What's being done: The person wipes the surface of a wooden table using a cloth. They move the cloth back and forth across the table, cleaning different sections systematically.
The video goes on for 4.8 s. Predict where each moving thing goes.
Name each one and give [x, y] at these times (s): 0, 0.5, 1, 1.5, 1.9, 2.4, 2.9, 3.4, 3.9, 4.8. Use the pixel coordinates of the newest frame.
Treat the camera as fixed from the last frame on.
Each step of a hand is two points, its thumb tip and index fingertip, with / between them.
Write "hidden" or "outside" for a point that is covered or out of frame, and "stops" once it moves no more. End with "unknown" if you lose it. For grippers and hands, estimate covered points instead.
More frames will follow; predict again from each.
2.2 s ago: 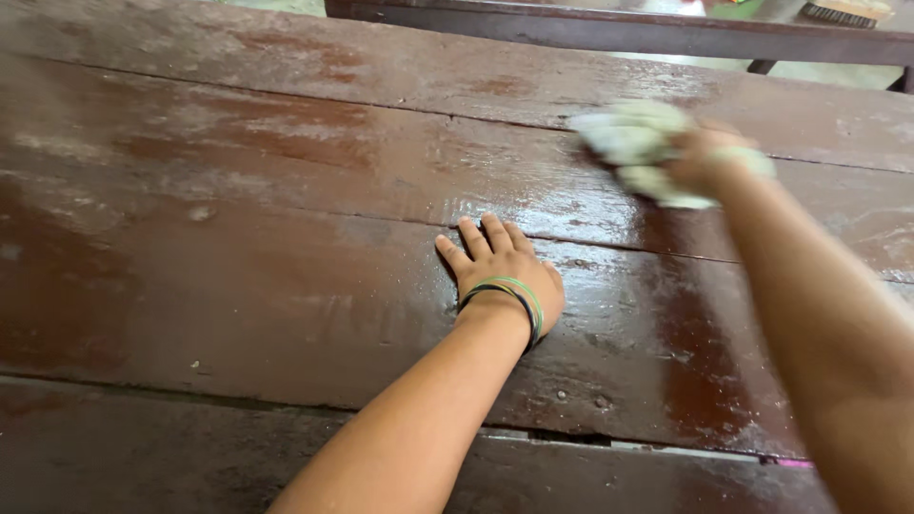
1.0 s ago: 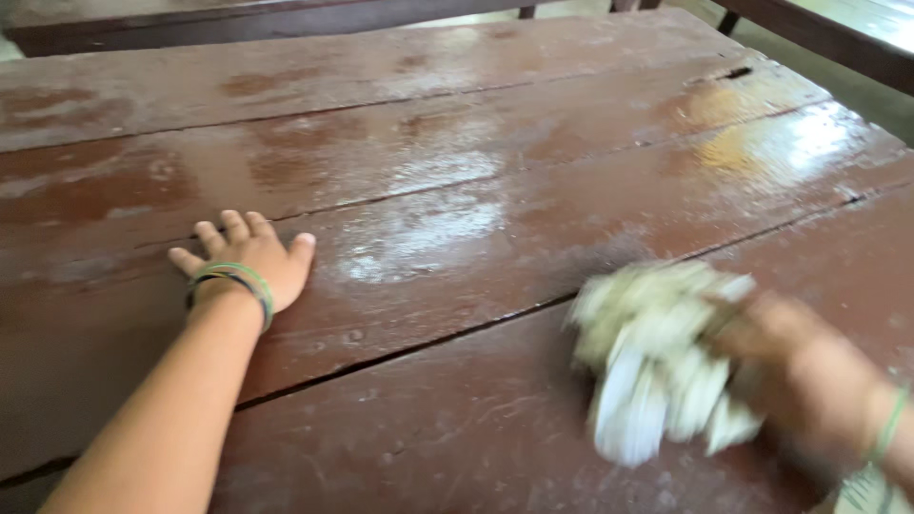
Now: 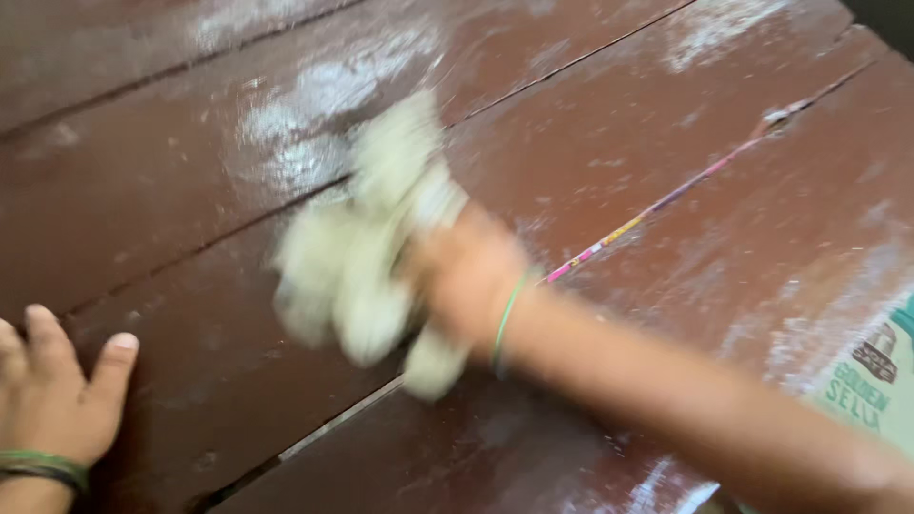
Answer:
crumpled pale green cloth: [371, 250] [726, 286] [863, 93] [838, 13] [750, 357] [553, 57] [588, 5] outside outside [861, 126]
right hand: [466, 279]/[447, 259] [749, 347]/[759, 313] [818, 133]/[823, 126] [816, 65]/[810, 51] [814, 334]/[801, 299] [597, 109]/[598, 65] [593, 73]/[586, 55] outside [722, 22]/outside [869, 168]/[890, 142]

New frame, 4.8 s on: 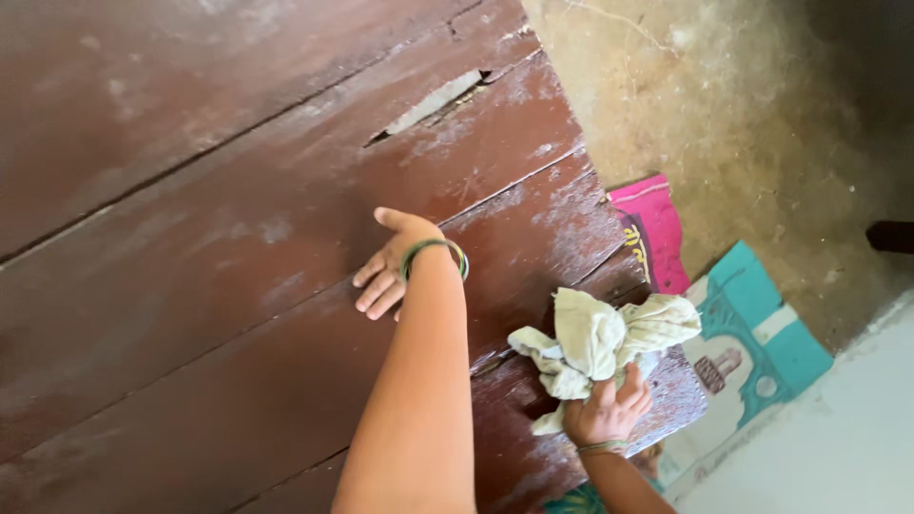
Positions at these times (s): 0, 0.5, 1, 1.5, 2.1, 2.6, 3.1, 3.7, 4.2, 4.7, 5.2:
crumpled pale green cloth: [600, 343] [594, 335] [470, 31] [462, 25] [443, 98] [338, 173] [265, 81] [157, 124] [130, 172] [295, 50] outside
left hand: [368, 221]/[346, 292] [379, 215]/[357, 289] [378, 211]/[354, 285] [384, 212]/[355, 283] [378, 209]/[352, 282] [378, 219]/[349, 282] [375, 220]/[352, 284] [383, 218]/[365, 277] [374, 220]/[356, 281] [358, 218]/[347, 287] [207, 68]/[240, 204]
right hand: [580, 390]/[602, 376] [576, 387]/[576, 341] [489, 50]/[480, 13] [486, 43]/[479, 20] [488, 102]/[450, 82] [391, 156]/[367, 167] [315, 124]/[299, 114] [224, 170]/[207, 176] [125, 146]/[96, 157] [321, 33]/[296, 28] outside

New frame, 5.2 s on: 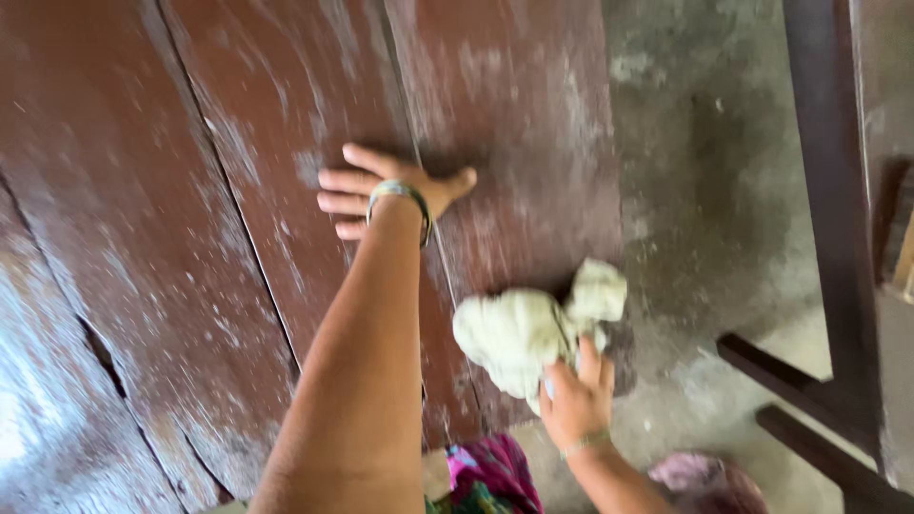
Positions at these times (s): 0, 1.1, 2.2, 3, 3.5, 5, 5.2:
crumpled pale green cloth: [536, 331] [497, 18] outside outside outside outside outside
left hand: [472, 175]/[339, 150] [471, 189]/[349, 162] [481, 189]/[344, 159] [479, 188]/[358, 154] [482, 189]/[363, 151] [471, 151]/[351, 170] [486, 31]/[372, 121]
right hand: [543, 363]/[547, 340] [510, 104]/[494, 51] outside outside outside outside outside

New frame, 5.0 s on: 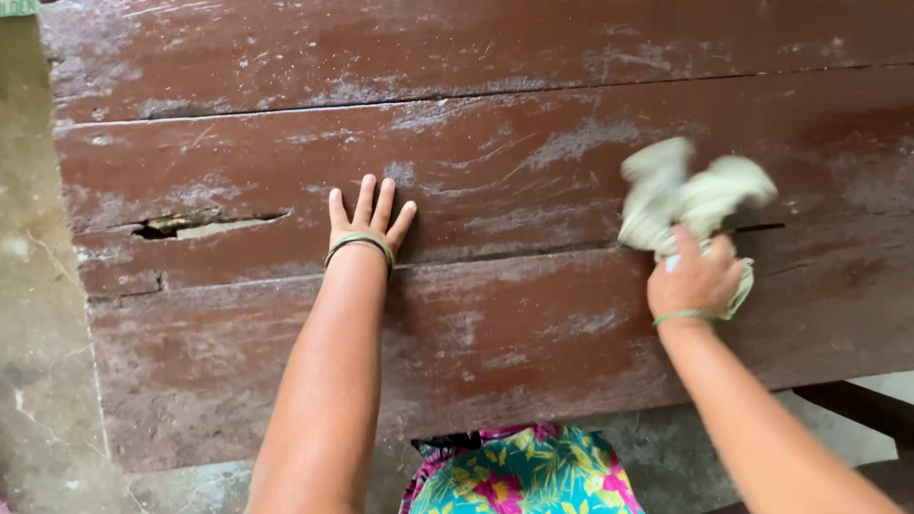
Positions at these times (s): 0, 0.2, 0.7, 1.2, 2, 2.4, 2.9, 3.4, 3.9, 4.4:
crumpled pale green cloth: [690, 207] [670, 233] [585, 314] [786, 178] [711, 315] outside [913, 262] [702, 302] [620, 337] [771, 241]
left hand: [397, 312]/[394, 205] [485, 334]/[432, 231] [551, 335]/[507, 288] [561, 333]/[514, 291] [644, 271]/[616, 235] [680, 276]/[629, 242] [691, 392]/[613, 316] [689, 413]/[619, 318] [675, 403]/[608, 313] [685, 411]/[608, 314]
right hand: [681, 258]/[685, 237] [668, 259]/[669, 241] [635, 332]/[623, 321] [736, 229]/[739, 226] [760, 346]/[748, 336] outside outside [753, 307]/[752, 302] [681, 357]/[676, 341] [750, 262]/[750, 264]

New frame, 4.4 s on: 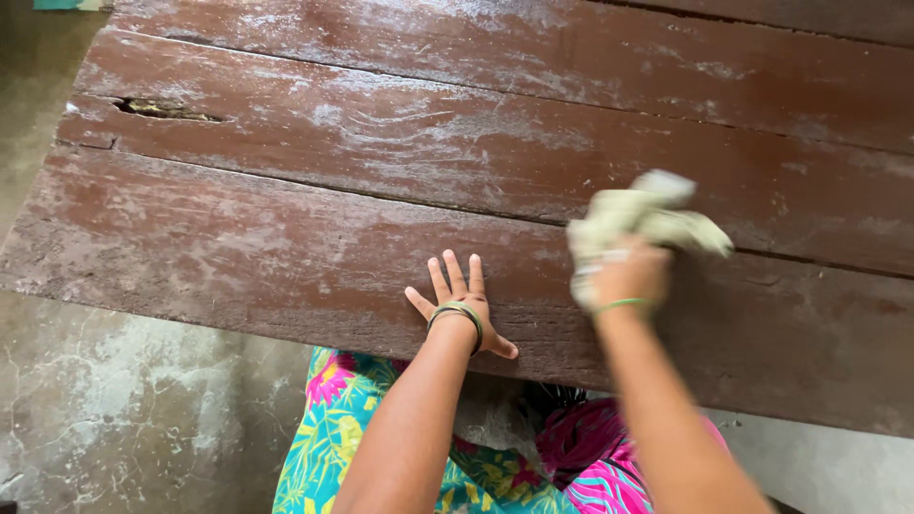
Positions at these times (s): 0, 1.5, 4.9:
crumpled pale green cloth: [636, 231] [521, 257] [696, 76]
left hand: [517, 360]/[468, 254] [517, 359]/[477, 261] [555, 241]/[499, 161]
right hand: [615, 247]/[621, 256] [568, 265]/[567, 254] [695, 61]/[725, 43]

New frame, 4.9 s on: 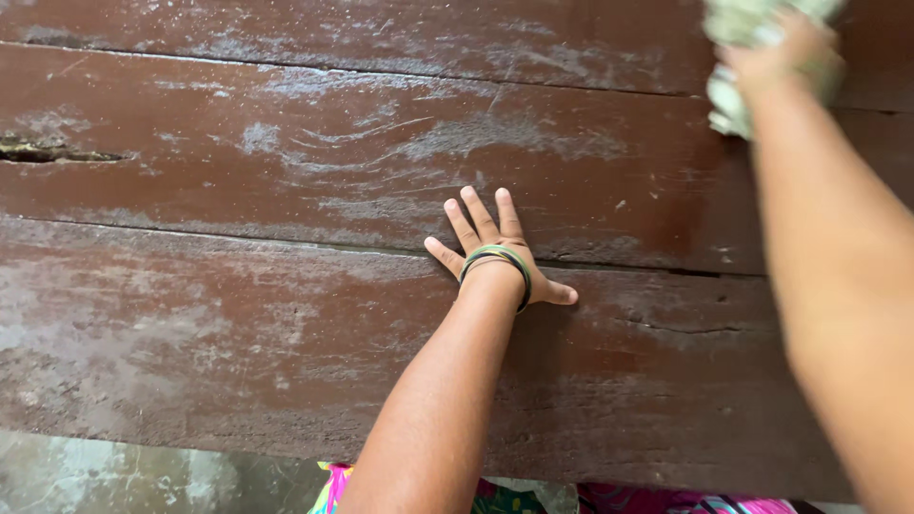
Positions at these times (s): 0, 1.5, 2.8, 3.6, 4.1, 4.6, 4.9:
crumpled pale green cloth: [764, 43] [442, 220] [703, 173] [588, 332] [803, 342] [760, 219] [500, 185]
left hand: [578, 304]/[495, 190] [374, 436]/[286, 317] [378, 431]/[284, 314] [381, 424]/[287, 309] unknown
right hand: [765, 22]/outside [414, 289]/[433, 280] [635, 172]/[659, 156] [577, 384]/[588, 363] [687, 345]/[752, 325] [723, 262]/[764, 251] [481, 241]/[503, 236]

